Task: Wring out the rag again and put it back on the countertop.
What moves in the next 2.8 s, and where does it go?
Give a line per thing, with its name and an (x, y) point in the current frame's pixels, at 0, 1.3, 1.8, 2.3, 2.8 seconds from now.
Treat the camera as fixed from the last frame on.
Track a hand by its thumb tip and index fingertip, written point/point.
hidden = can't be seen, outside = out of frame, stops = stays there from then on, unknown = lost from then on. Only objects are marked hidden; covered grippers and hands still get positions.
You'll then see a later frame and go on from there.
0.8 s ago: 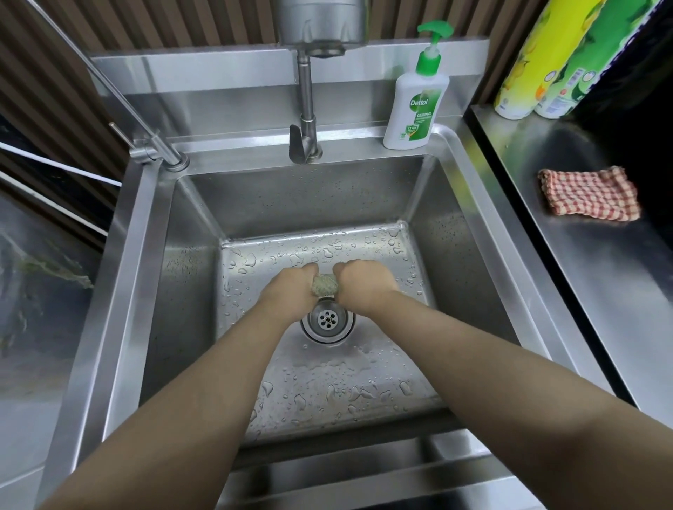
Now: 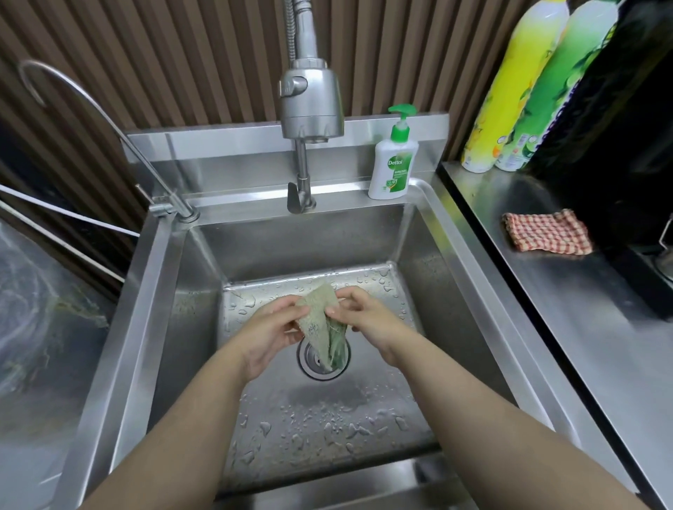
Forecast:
pale green rag: (323, 325) (384, 292) (594, 310) (595, 317) (602, 310)
left hand: (310, 308)/(317, 305) (365, 255)/(352, 281) (589, 270)/(559, 273) (609, 298)/(592, 271) (573, 312)/(567, 275)
right hand: (329, 305)/(332, 302) (413, 259)/(419, 292) (635, 301)/(640, 298) (632, 314)/(608, 288) (614, 327)/(619, 299)

